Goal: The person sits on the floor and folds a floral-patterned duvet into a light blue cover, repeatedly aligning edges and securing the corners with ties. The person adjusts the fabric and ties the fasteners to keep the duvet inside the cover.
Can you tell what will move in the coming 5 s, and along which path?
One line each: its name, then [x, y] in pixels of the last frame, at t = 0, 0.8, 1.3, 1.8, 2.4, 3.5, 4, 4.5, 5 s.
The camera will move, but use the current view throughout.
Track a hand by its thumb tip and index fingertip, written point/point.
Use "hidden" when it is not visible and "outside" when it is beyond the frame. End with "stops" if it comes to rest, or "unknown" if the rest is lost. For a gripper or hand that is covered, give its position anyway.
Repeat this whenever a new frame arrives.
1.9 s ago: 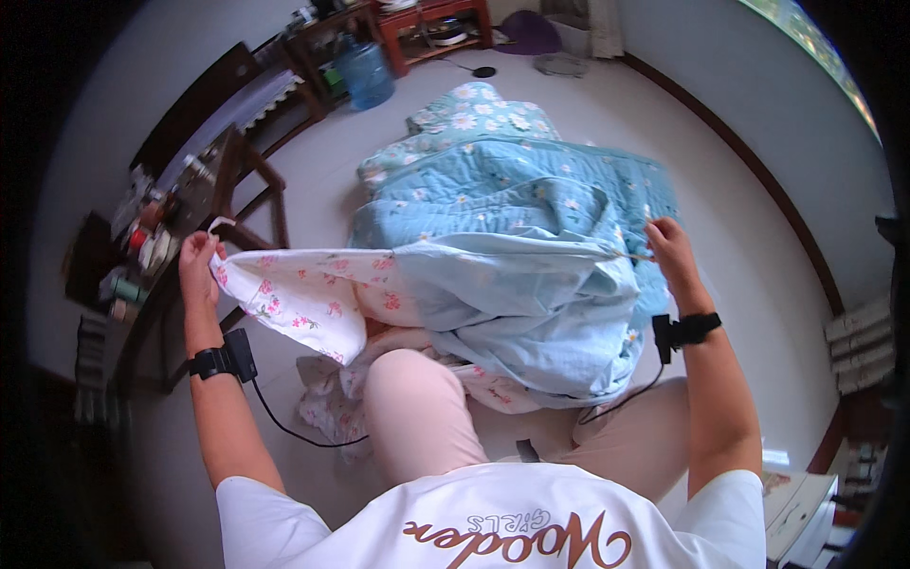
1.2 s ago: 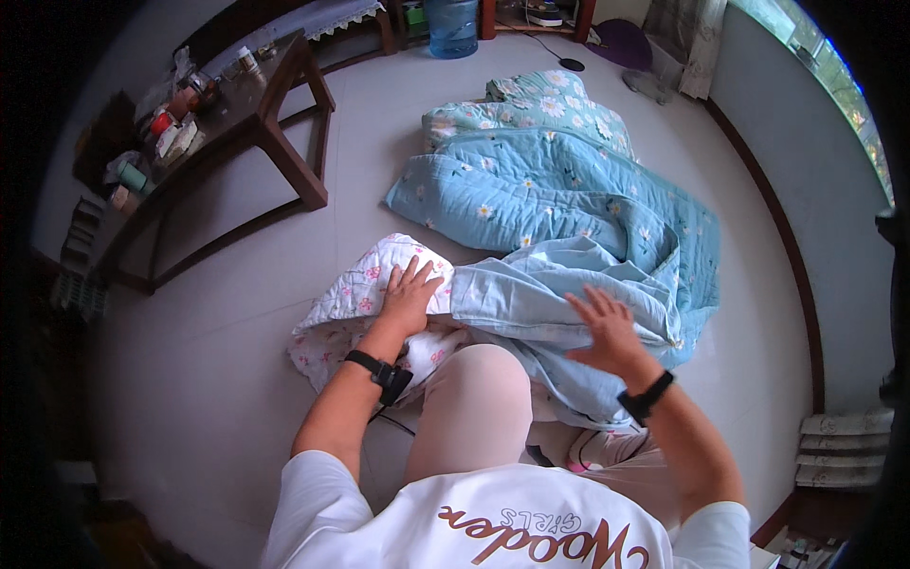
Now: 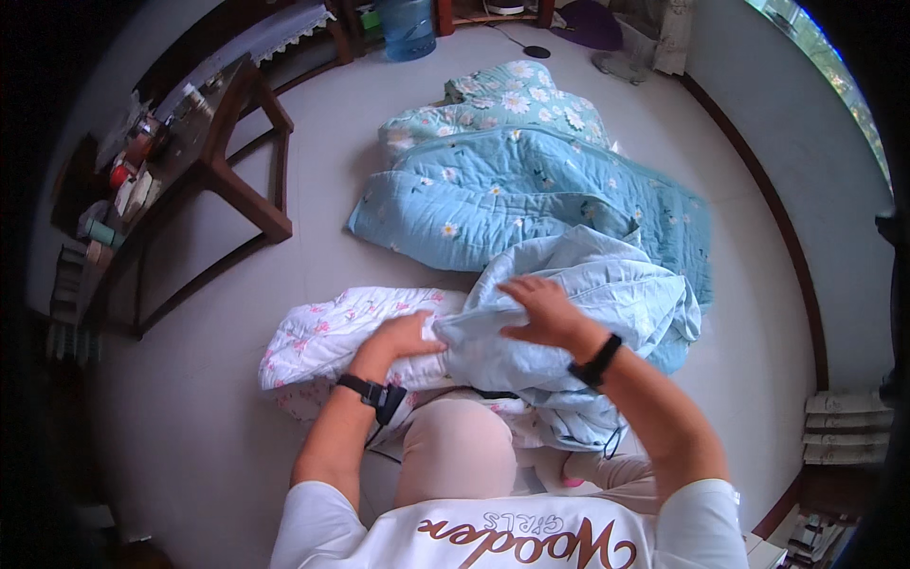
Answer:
white duvet with pink flowers: [338, 341] [404, 328] [351, 342] [531, 378] [557, 397] [566, 390] stops
light blue duvet cover: [569, 259] [596, 287] [596, 274] [649, 281] [685, 303] [664, 283] stops
left hand: [437, 345]/[429, 318] [329, 286]/[320, 283] [492, 335]/[492, 314] [588, 314]/[585, 294] [643, 341]/[638, 327] [640, 323]/[635, 313] [636, 324]/[635, 312] [633, 316]/[631, 304] [634, 324]/[631, 315]
right hand: [514, 331]/[506, 291] [745, 288]/[740, 281] [556, 322]/[555, 303] [626, 313]/[614, 331] [654, 338]/[651, 326] [666, 318]/[661, 315] [644, 325]/[650, 318] [639, 334]/[644, 333] [647, 321]/[644, 318]

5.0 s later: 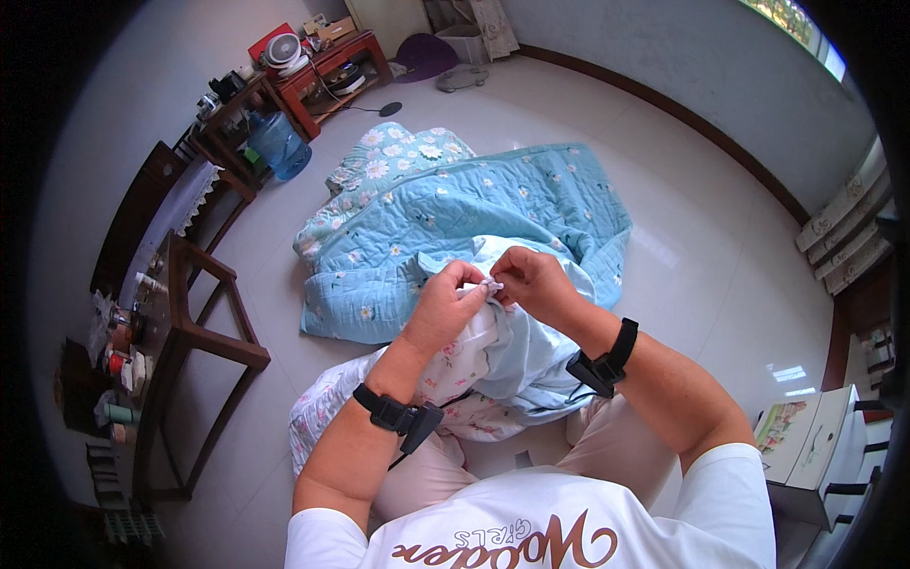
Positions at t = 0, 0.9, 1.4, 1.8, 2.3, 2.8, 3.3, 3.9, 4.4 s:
right hand: [495, 280]/[494, 279] [485, 286]/[491, 282] [490, 289]/[491, 282] [486, 291]/[487, 287] [493, 279]/[491, 276] [491, 278]/[491, 275] [496, 274]/[495, 269] [524, 257]/[523, 256] [519, 259]/[524, 251]

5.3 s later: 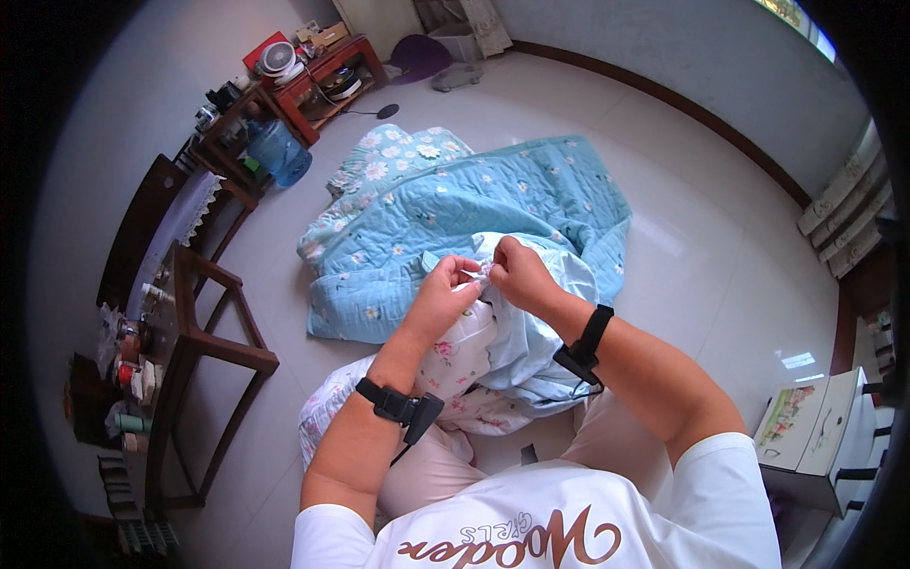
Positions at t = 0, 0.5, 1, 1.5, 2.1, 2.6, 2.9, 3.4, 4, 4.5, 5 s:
white duvet with pink flowers: [452, 361] [455, 365] [452, 362] [452, 361] [458, 362] [457, 361] [459, 363] [457, 358] [450, 349] [437, 368] [306, 360]
light blue duvet cover: [488, 245] [480, 244] [492, 242] [491, 242] [493, 243] [488, 240] [484, 241] [484, 242] [494, 251] [491, 244] [457, 260]
left hand: [481, 285]/[478, 271] [481, 295]/[485, 295] [474, 289]/[477, 287] [468, 288]/[467, 282] [469, 287]/[470, 281] [482, 284]/[478, 277] [480, 278]/[477, 273] [472, 273]/[468, 265] [456, 271]/[456, 267] [456, 300]/[449, 294] [241, 347]/[229, 358]
right hand: [494, 269]/[496, 263] [496, 259]/[490, 260] [492, 288]/[490, 271] [485, 287]/[480, 276] [505, 262]/[508, 264] [484, 265]/[485, 271] [485, 260]/[485, 273] [491, 268]/[498, 264] [519, 239]/[513, 259] [485, 278]/[484, 267] [440, 154]/[440, 153]

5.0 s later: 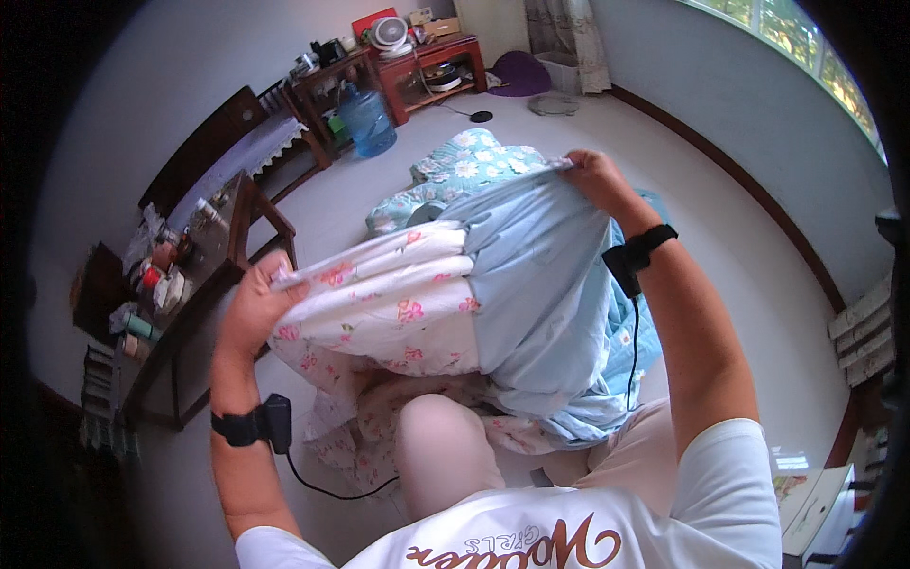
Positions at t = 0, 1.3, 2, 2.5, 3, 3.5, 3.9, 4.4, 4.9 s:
white duvet with pink flowers: [381, 324] [424, 369] [388, 368] [399, 334] [415, 350] [390, 327] [389, 321] [402, 355] [374, 338]
light blue duvet cover: [540, 277] [510, 303] [517, 299] [554, 282] [531, 295] [534, 285] [564, 268] [527, 281] [521, 282]
left hand: [316, 290]/[298, 296] [445, 307]/[440, 302] [465, 395]/[457, 355] [289, 339]/[290, 332] [424, 361]/[417, 324] [441, 331]/[441, 318] [286, 282]/[281, 277] [390, 333]/[380, 302] [458, 338]/[462, 326]
right hand: [555, 176]/[553, 174] [474, 247]/[487, 248] [505, 361]/[510, 351] [683, 194]/[685, 199] [553, 303]/[565, 293] [531, 322]/[540, 318] [675, 211]/[683, 220] [580, 280]/[580, 258] [557, 296]/[559, 296]

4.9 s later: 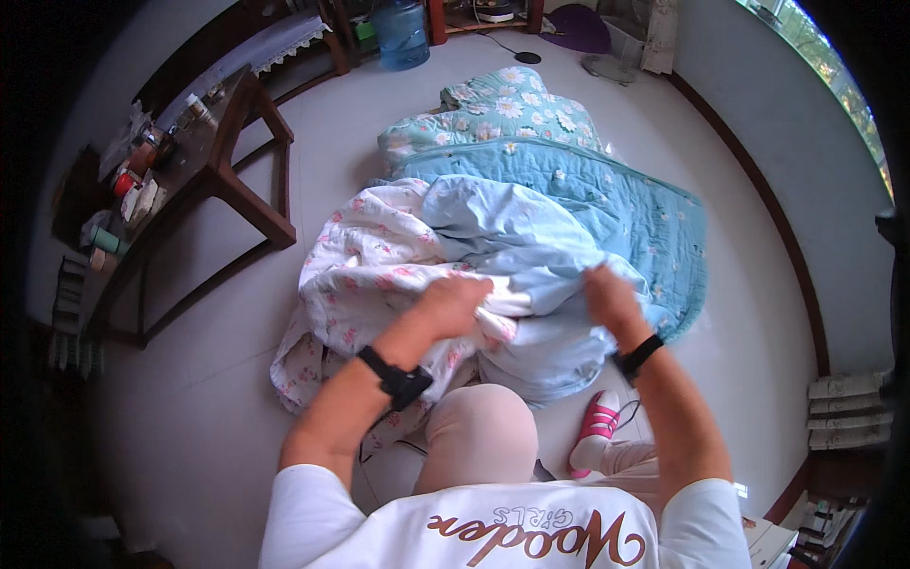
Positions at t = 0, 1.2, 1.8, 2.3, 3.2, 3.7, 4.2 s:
white duvet with pink flowers: [373, 292] [359, 315] [355, 318] [411, 346] [362, 304] [414, 317] [411, 328]
light blue duvet cover: [555, 256] [513, 246] [503, 246] [567, 267] [523, 269] [576, 263] [544, 285]
left hand: [476, 310]/[483, 296] [474, 329]/[476, 313] [495, 326]/[495, 308] [402, 276]/[383, 254] [448, 328]/[449, 308] [346, 281]/[345, 274] [416, 320]/[420, 284]
right hand: [592, 284]/[592, 283] [512, 327]/[526, 308] [522, 317]/[530, 318] [621, 242]/[626, 243] [513, 330]/[523, 330] [681, 243]/[679, 252] [615, 304]/[632, 289]

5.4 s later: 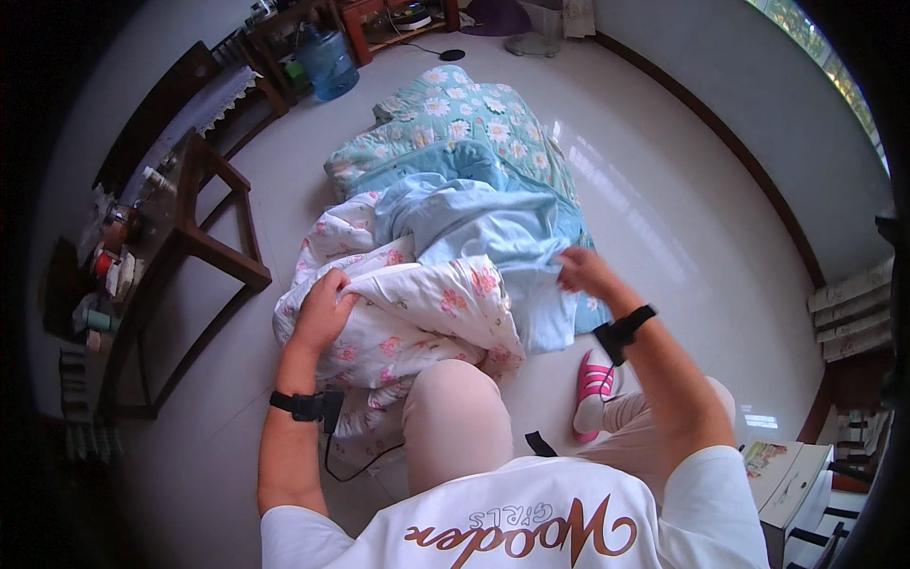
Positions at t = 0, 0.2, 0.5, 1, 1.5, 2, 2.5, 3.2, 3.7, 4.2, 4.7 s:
white duvet with pink flowers: [395, 316] [396, 319] [390, 322] [426, 344] [381, 298] [391, 304] [391, 296] stops
light blue duvet cover: [498, 230] [492, 235] [495, 244] [500, 250] [513, 213] [522, 235] [520, 229] [520, 228] [522, 232] stops
left hand: [352, 293]/[343, 287] [360, 296]/[351, 289] [359, 292]/[349, 283] [438, 302]/[441, 281] [523, 293]/[523, 251] [512, 293]/[509, 272] [520, 298]/[516, 278] [521, 283]/[514, 277] [524, 288]/[515, 281] [515, 287]/[510, 278] [524, 294]/[522, 284]
right hand: [558, 254]/[559, 265] [528, 282]/[517, 302] [489, 321]/[488, 341] [502, 307]/[495, 300] [558, 232]/[553, 230] [572, 257]/[562, 239] [539, 284]/[541, 278] [546, 294]/[549, 287] [545, 283]/[537, 271] [540, 299]/[540, 296] [534, 290]/[533, 286]

